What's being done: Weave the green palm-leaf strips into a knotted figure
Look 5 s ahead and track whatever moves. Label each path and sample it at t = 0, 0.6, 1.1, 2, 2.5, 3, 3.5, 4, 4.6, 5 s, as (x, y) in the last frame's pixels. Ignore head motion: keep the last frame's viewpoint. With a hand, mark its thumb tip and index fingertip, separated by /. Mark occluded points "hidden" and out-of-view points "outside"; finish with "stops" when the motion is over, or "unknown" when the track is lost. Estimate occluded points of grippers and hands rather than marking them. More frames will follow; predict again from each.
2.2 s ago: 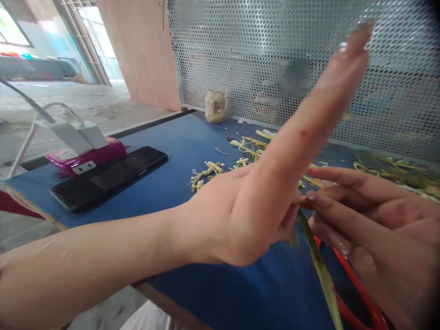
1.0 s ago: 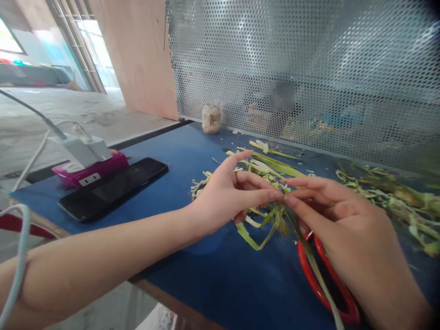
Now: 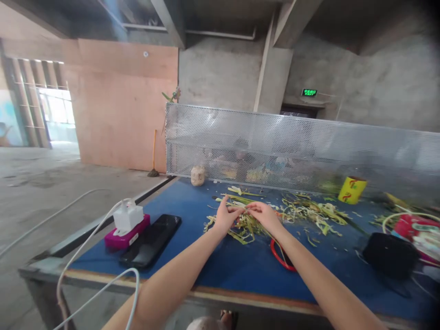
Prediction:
green palm-leaf strip weaving: (245, 215) (234, 211) (238, 212) (238, 215) (239, 212) stops
left hand: (243, 208)/(231, 196) (231, 201)/(229, 197) (242, 207)/(224, 190) (242, 207)/(229, 191) (235, 208)/(233, 187) (236, 206)/(238, 188) (238, 202)/(234, 189) (237, 210)/(233, 185) (238, 209)/(229, 182) (238, 208)/(228, 183)
right hand: (248, 210)/(246, 208) (236, 205)/(235, 206) (239, 209)/(236, 210) (239, 212)/(237, 216) (242, 209)/(240, 212) stops

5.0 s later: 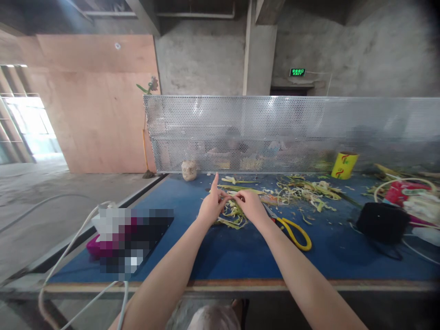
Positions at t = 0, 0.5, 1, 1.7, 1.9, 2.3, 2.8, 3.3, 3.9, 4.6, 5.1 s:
left hand: (229, 198)/(216, 174) (230, 197)/(219, 176) (231, 203)/(223, 177) (229, 201)/(227, 181) (228, 199)/(228, 183) (228, 199)/(230, 185) (232, 205)/(233, 183) (229, 205)/(230, 182) (229, 204)/(231, 183) (228, 207)/(237, 191) (232, 207)/(238, 195)

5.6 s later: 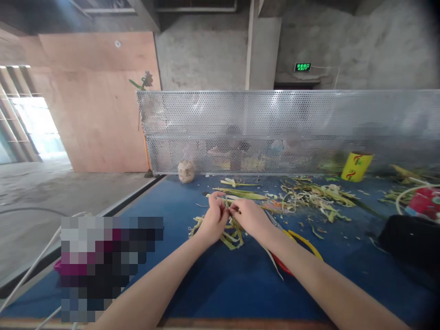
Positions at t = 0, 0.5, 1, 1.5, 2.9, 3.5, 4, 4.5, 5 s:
left hand: (226, 209)/(225, 197) (231, 209)/(226, 200) (227, 207)/(221, 199) (225, 220)/(218, 201) (227, 218)/(220, 194) (228, 218)/(219, 192) (226, 216)/(221, 191) (226, 215)/(218, 187) (227, 219)/(222, 190)

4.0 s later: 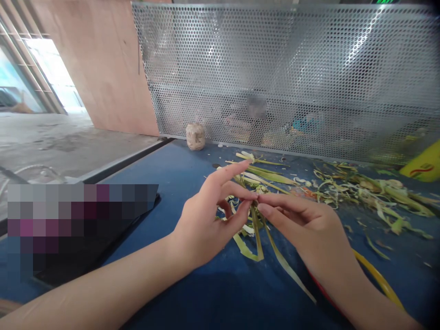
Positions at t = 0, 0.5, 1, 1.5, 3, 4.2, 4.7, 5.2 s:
green palm-leaf strip weaving: (255, 211) (258, 209) (258, 215) (256, 217) (261, 212) (268, 222) (257, 217) (265, 220)
left hand: (247, 207)/(247, 164) (248, 205)/(243, 155) (249, 212)/(253, 162) (249, 211)/(249, 154) (248, 211)/(258, 163) (255, 222)/(263, 175) (246, 211)/(247, 164) (252, 221)/(260, 173)
right hand: (262, 206)/(253, 199) (268, 205)/(260, 203) (264, 208)/(257, 204) (270, 210)/(261, 207) (270, 201)/(265, 198) (272, 207)/(276, 223) (266, 209)/(263, 208) (272, 211)/(270, 221)

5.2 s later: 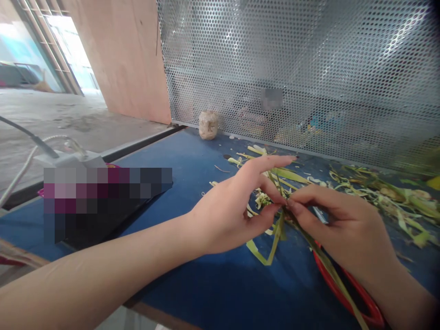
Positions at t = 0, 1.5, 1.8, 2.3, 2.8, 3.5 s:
green palm-leaf strip weaving: (285, 212) (281, 200) (283, 206) (280, 206) stops
left hand: (270, 211)/(289, 160) (269, 194)/(270, 155) (275, 202)/(286, 167) (274, 205)/(297, 155) unknown
right hand: (291, 203)/(288, 213) (285, 197)/(284, 201) (284, 198)/(285, 200) (288, 202)/(281, 203) (287, 203)/(280, 197) (289, 202)/(283, 197)

